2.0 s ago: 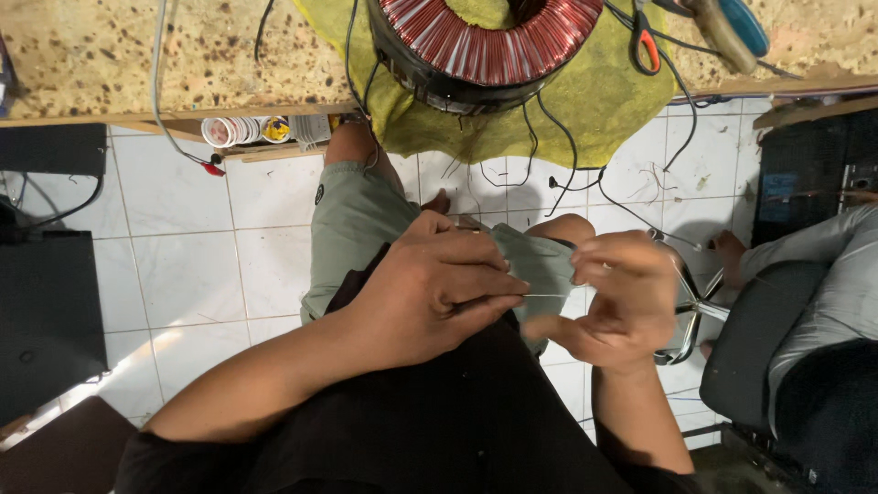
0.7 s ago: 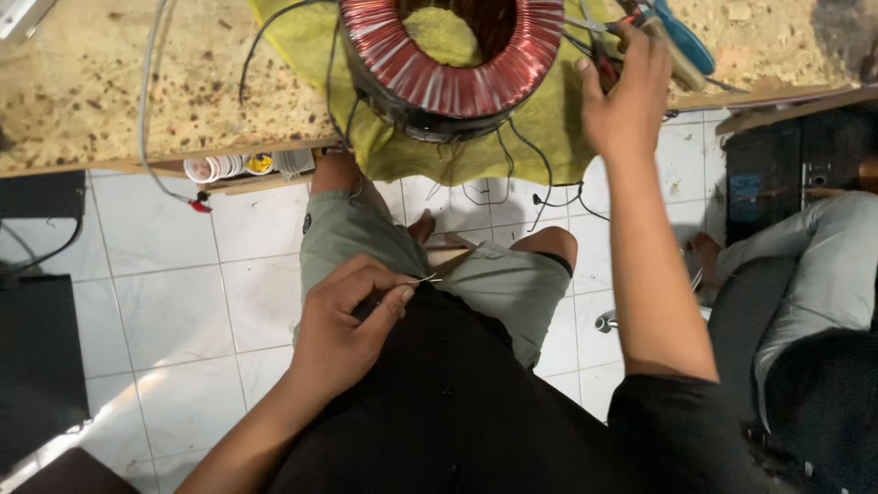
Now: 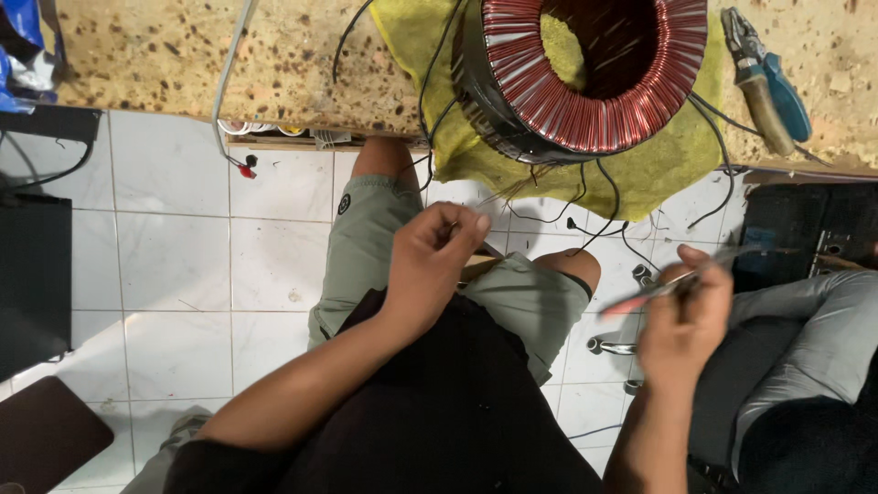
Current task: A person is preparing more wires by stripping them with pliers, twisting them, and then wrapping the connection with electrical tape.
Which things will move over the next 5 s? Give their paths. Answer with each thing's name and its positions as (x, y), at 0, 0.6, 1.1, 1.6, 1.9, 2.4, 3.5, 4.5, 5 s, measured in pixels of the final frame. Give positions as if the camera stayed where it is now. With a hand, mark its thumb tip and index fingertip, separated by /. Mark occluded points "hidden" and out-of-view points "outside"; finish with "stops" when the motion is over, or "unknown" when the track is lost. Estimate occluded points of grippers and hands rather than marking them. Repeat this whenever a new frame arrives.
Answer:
orange and black scissors: (665, 287) (543, 330) (587, 324) (590, 316) (587, 313) (586, 314) (533, 193) (528, 201) (548, 188)
short thin bare wire piece: (486, 203) hidden hidden (505, 177) (506, 187) (530, 193) hidden hidden hidden
left hand: (485, 222)/(475, 240) (526, 183)/(535, 183) (528, 165)/(536, 179) (510, 173)/(515, 168) (513, 184)/(518, 175) (534, 174)/(528, 178) (527, 172)/(525, 174) (535, 169)/(514, 180) (534, 167)/(520, 177)
right hand: (670, 288)/(695, 258) (514, 341)/(504, 316) (552, 324)/(537, 325) (562, 314)/(553, 308) (556, 311)/(548, 304) (556, 308)/(545, 305) (526, 192)/(550, 204) (523, 208)/(564, 211) (511, 183)/(521, 192)

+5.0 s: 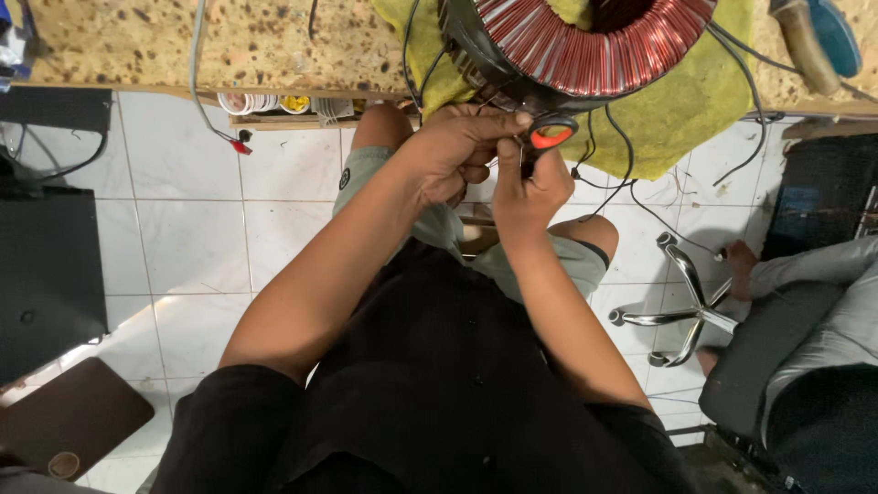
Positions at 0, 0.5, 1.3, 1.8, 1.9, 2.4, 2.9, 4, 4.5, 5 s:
orange and black scissors: (543, 139) (537, 150) (558, 212) (515, 153) (520, 147) (512, 146) (557, 154) (549, 145) (539, 165) (515, 221)
left hand: (532, 119)/(518, 131) (529, 116)/(520, 129) (532, 133)/(519, 152) (537, 123)/(528, 134) (535, 127)/(519, 140) (535, 122)/(522, 137) (536, 124)/(532, 138) (531, 121)/(510, 140) (535, 116)/(519, 134) (539, 119)/(522, 135)
right hand: (509, 140)/(521, 149) (505, 152)/(515, 165) (558, 225)/(575, 184) (512, 180)/(550, 149) (517, 176)/(553, 148) (512, 178)/(551, 155) (531, 184)/(563, 162) (520, 153)/(527, 139) (519, 162)/(526, 169) (522, 196)/(538, 207)

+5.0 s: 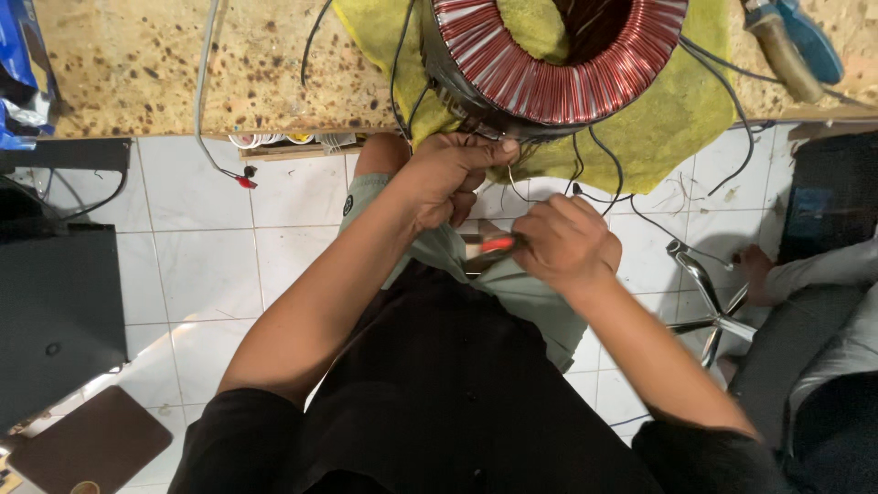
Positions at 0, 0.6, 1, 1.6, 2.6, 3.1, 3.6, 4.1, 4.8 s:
orange and black scissors: (502, 244) (703, 132) (697, 67) (698, 95) stops
short thin bare wire piece: hidden hidden hidden (497, 187) (514, 178) (519, 179) (513, 167) (511, 176) (506, 169)
left hand: (517, 147)/(503, 162) (508, 170)/(509, 166) (475, 210)/(500, 222) (478, 201)/(497, 181) (498, 171)/(512, 166) (512, 172)/(517, 161) (515, 168)/(516, 158) (519, 168)/(518, 159) (513, 168)/(509, 163)
right hand: (507, 220)/(525, 229) (686, 155)/(662, 144) (671, 75)/(729, 38) (524, 191)/(530, 174) (519, 169)/(515, 165) (514, 183)/(512, 188) (533, 159)/(532, 167) (505, 186)/(501, 196) (507, 177)/(502, 172)

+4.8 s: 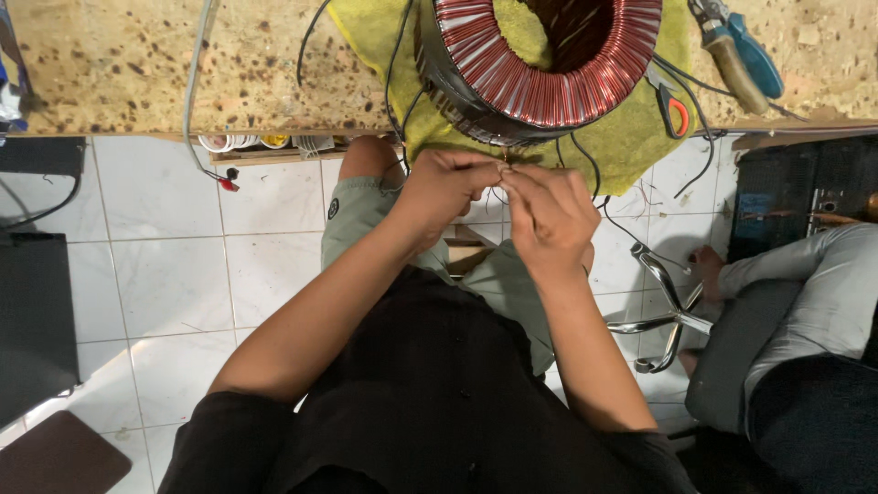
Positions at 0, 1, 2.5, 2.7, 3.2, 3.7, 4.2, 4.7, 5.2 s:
right hand: (508, 175)/(503, 171) (511, 173)/(509, 166) (519, 171)/(512, 176) (522, 173)/(510, 199) (524, 172)/(515, 201) (523, 175)/(504, 205) (520, 173)/(510, 187) (524, 179)/(505, 188) (722, 44)/(752, 15)

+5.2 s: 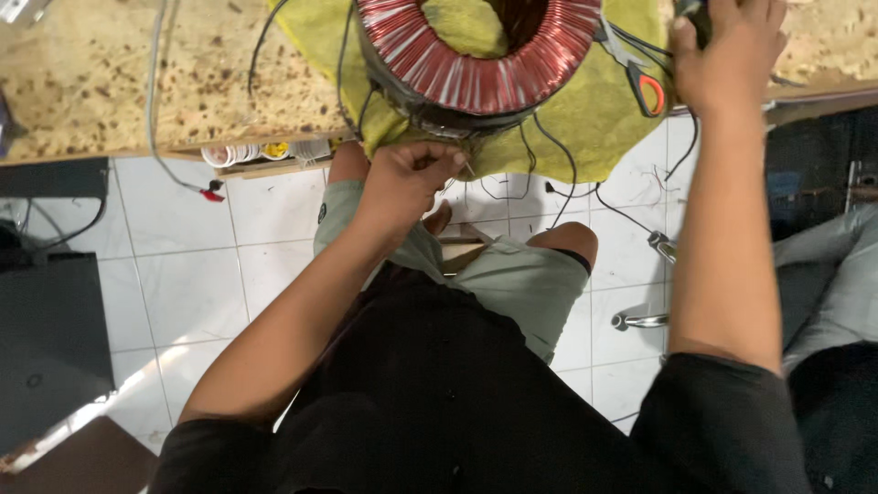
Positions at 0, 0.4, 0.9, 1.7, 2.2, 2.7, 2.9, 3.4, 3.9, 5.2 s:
blue and tan handled pliers: (694, 16) (721, 127) (490, 212) (471, 223) (472, 212) (462, 231) (471, 230) (487, 223) (639, 96) (623, 44)
left hand: (462, 153)/(463, 167) (462, 155)/(451, 179) (456, 156)/(463, 164) (455, 149)/(465, 159) (461, 151)/(468, 159) (459, 154)/(468, 164) (461, 156)/(468, 168) (461, 154)/(467, 165) (454, 159)/(462, 166) (428, 173)/(450, 159)
right hand: (683, 16)/outside (703, 145)/(735, 122) (498, 238)/(504, 191) (462, 250)/(468, 230) (467, 239)/(492, 195) (458, 257)/(459, 230) (459, 253)/(480, 223) (475, 252)/(502, 218) (619, 124)/(678, 80) (462, 187)/(455, 192)

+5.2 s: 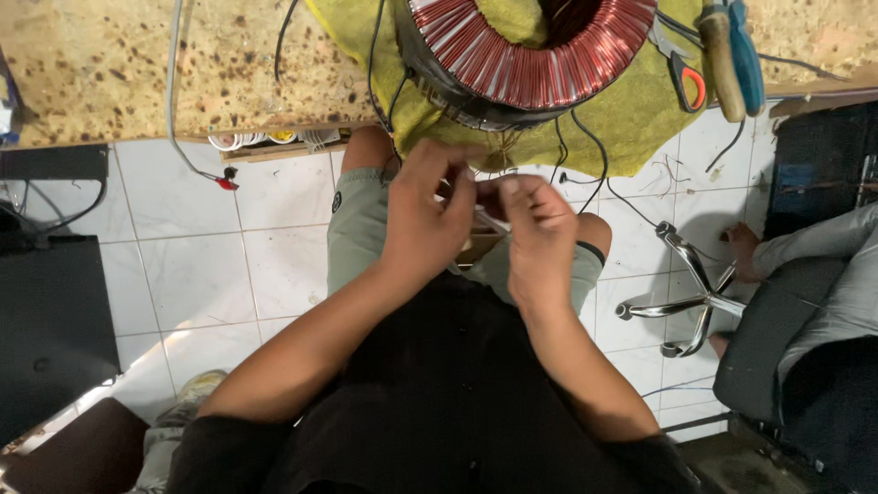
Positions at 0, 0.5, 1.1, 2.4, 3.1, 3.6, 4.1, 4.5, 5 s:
orange and black scissors: (683, 73) (683, 73) (683, 73) (683, 73) (669, 37) (649, 84) (574, 193) (502, 177) (470, 240)
left hand: (468, 165)/(492, 152) (500, 146)/(503, 146) (530, 212)/(531, 200) (395, 232)/(398, 230) (379, 234)/(386, 234) (414, 217)/(419, 213) (479, 154)/(504, 147) (476, 143)/(511, 140) (482, 142)/(501, 143)
right hand: (500, 180)/(492, 186) (497, 191)/(493, 190) (525, 218)/(512, 227) unknown

